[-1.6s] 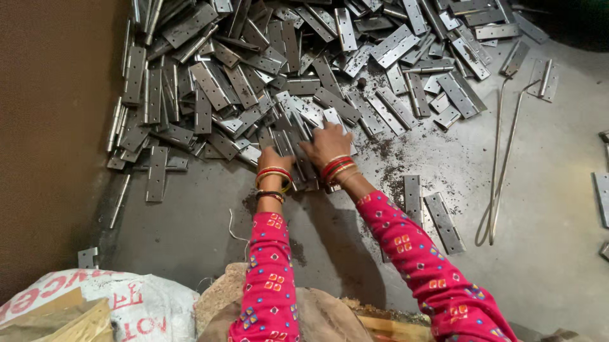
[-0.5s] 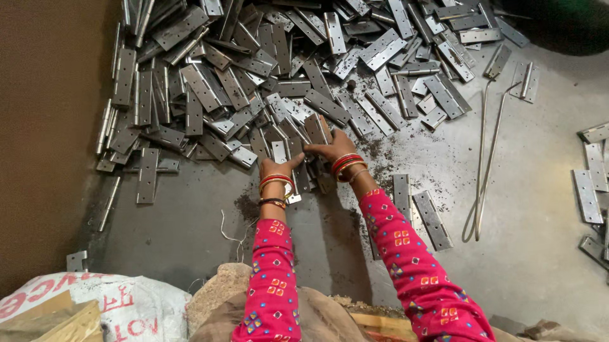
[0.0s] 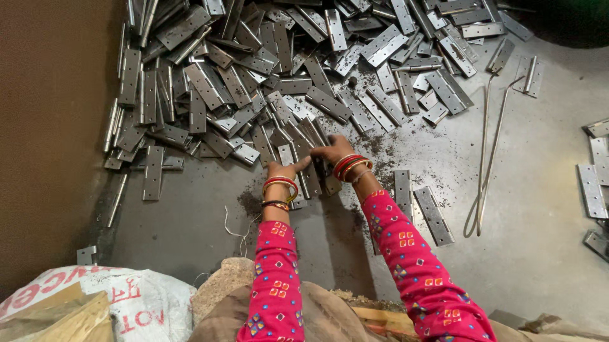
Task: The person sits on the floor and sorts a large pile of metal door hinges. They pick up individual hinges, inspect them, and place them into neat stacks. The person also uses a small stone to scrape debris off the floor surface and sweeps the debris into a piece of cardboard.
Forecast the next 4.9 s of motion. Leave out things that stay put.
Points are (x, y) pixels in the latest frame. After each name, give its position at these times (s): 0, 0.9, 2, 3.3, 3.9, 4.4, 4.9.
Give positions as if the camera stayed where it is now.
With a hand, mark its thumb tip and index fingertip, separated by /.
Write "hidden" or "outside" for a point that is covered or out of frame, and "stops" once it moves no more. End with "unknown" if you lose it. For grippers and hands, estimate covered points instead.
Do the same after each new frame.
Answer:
bundle of steel hinges: (306, 161) (324, 189) (383, 235) (409, 253) outside outside hidden
steel hinge: hidden hidden (372, 210) (372, 210) (390, 214) (380, 214) (381, 209)
left hand: (307, 160)/(280, 166) (328, 203)/(317, 169) (382, 252)/(381, 221) (417, 264)/(391, 235) (403, 242)/(394, 213) (392, 237)/(380, 212) (373, 232)/(370, 215)
right hand: (313, 150)/(323, 146) (321, 210)/(326, 174) (375, 265)/(383, 235) (412, 242)/(397, 237) outside outside (441, 198)/(456, 193)

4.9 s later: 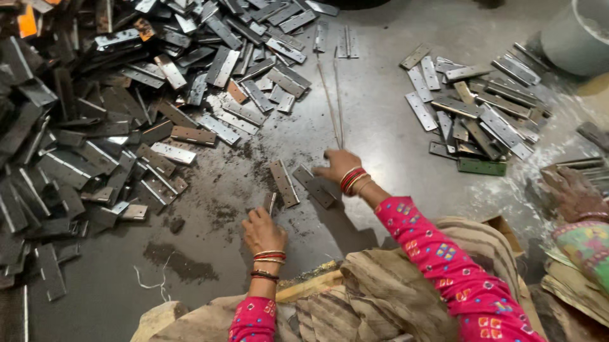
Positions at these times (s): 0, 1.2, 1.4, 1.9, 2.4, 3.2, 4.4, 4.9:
bundle of steel hinges: hidden hidden hidden (145, 165) (134, 166) (144, 170) (184, 187) (178, 177)
steel hinge: (285, 183) (230, 160) (180, 132) hidden hidden hidden hidden hidden
steel hinge: (314, 187) (240, 156) (188, 126) hidden hidden hidden hidden hidden
steel hinge: (271, 203) (132, 188) (126, 183) hidden hidden hidden hidden hidden
left hand: (273, 226)/(263, 214) (148, 191)/(145, 196) (134, 187)/(133, 193) (149, 177)/(139, 187) (151, 173)/(145, 183) (161, 178)/(152, 184) (202, 197)/(182, 166) (196, 190)/(186, 172)
right hand: (315, 171)/(327, 160) (235, 171)/(245, 160) (184, 136)/(195, 132) (163, 149)/(182, 142) (155, 165)/(171, 151) (163, 170)/(182, 155) (212, 201)/(201, 164) (200, 190)/(197, 167)

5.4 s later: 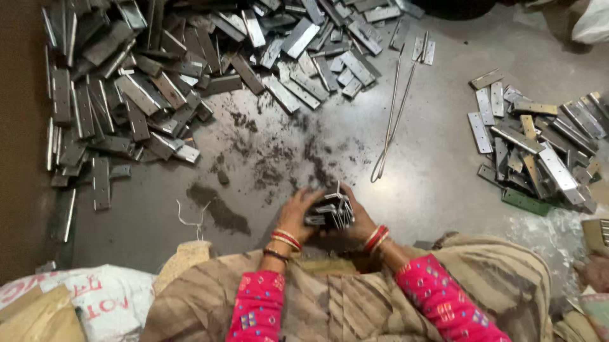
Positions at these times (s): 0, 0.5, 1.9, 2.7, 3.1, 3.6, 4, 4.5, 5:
bundle of steel hinges: (330, 211) (336, 195) (373, 200) (598, 131) (602, 126) hidden hidden hidden hidden
steel hinge: (302, 92) (302, 92) (302, 92) (302, 92) (302, 92) (302, 92) (313, 82) (314, 110) (275, 175)
left hand: (308, 219)/(320, 181) (321, 205)/(324, 188) (363, 193)/(352, 174) (335, 188)/(329, 175) (332, 184)/(327, 173) (323, 172)/(315, 159) (325, 171)/(316, 159) (306, 162)/(289, 157) (248, 173)/(263, 168)
right hand: (320, 231)/(331, 182) (329, 209)/(339, 182) (371, 181)/(367, 183) outside (496, 98)/(516, 95) (317, 91)/(325, 87) (323, 91)/(327, 88) (321, 123)/(322, 115) (266, 149)/(274, 154)

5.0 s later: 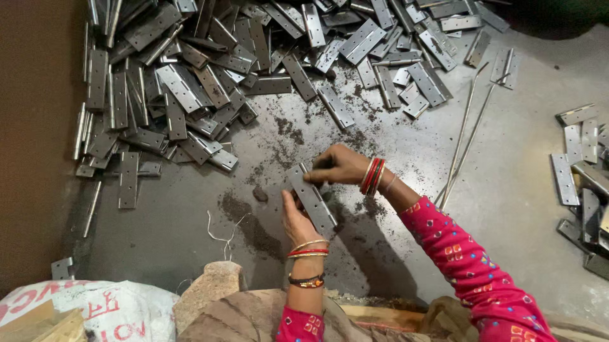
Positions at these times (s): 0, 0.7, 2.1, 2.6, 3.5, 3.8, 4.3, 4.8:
steel hinge: (313, 201) (313, 193) (310, 198) (306, 199) (312, 191) (311, 192) (304, 189) (274, 194)
steel hinge: (335, 105) (333, 79) (434, 131) (371, 140) (478, 158) (368, 140) (486, 179) (340, 204)
long metal tongs: (465, 138) (465, 138) (465, 138) (465, 138) (474, 124) (478, 140) stops
dark dirt debris: (290, 171) (290, 171) (290, 171) (290, 171) (290, 171) (290, 171) (290, 171) (300, 181)
left hand: (284, 195)/(300, 190) (300, 189)/(288, 190) (300, 191)/(292, 181) (297, 193)/(289, 183) (308, 186)/(298, 176) (307, 185)/(300, 176) (299, 184)/(287, 173) (267, 191)/(252, 181)
right hand: (310, 173)/(315, 177) (343, 91)/(344, 90) (430, 138)/(439, 140) (366, 152)/(373, 154) (474, 164)/(486, 166) (367, 147)/(371, 149) (464, 183)/(478, 187) (358, 211)/(355, 207)

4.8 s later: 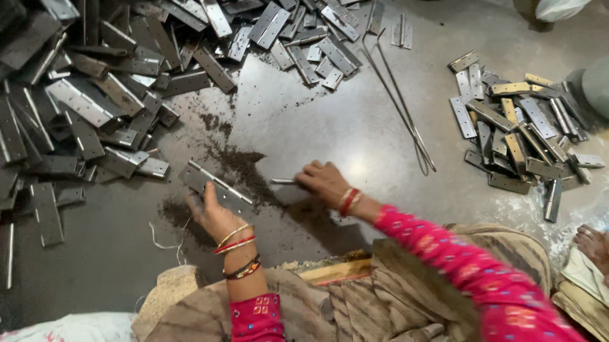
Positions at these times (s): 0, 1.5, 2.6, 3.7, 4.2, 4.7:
steel hinge: (216, 187) (222, 169) (207, 171) (181, 196) (170, 203) (177, 202)
steel hinge: (287, 182) (233, 261) hidden (209, 102) (231, 255) (223, 137)
dark dirt debris: (243, 169) (179, 214) (179, 214) (179, 214) (179, 214) (226, 128)
left hand: (206, 185)/(189, 180) (220, 164)/(215, 153) (206, 166)/(204, 160) (170, 197)/(166, 193) (160, 202)/(159, 194) (168, 201)/(155, 197)
right hand: (306, 186)/(302, 182) (252, 251)/(248, 248) (228, 183)/(236, 178) (204, 110)/(218, 109) (256, 250)/(250, 245) (233, 146)/(241, 143)

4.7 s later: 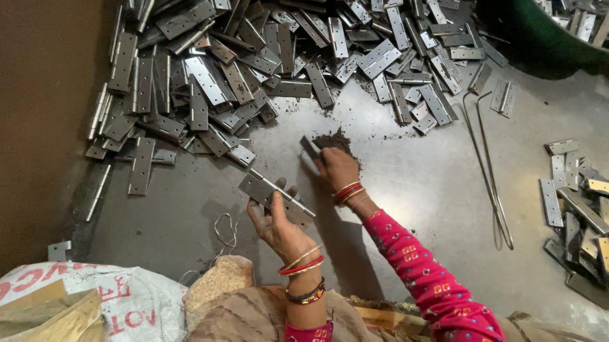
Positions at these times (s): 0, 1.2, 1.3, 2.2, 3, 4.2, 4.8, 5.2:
steel hinge: (276, 198) (289, 196) (287, 197) (296, 200) (296, 198) (334, 198) (346, 212) (338, 220)
steel hinge: (311, 149) (340, 171) (346, 179) (416, 138) (357, 168) (406, 216) (403, 210) (411, 211)
dark dirt debris: (333, 144) (352, 183) (358, 192) (368, 179) (364, 185) stops
left hand: (272, 194)/(257, 186) (287, 190)/(277, 183) (286, 192)/(274, 184) (294, 193)/(283, 184) (296, 194)/(282, 184) (342, 197)/(331, 193) (353, 203)/(345, 200) (342, 203)/(340, 201)
right hand: (317, 160)/(325, 159) (355, 168)/(349, 163) (363, 176)/(358, 170) (420, 147)/(425, 143) (376, 170)/(371, 164) (399, 220)/(411, 217) (399, 219)/(405, 211) (419, 216)/(413, 204)

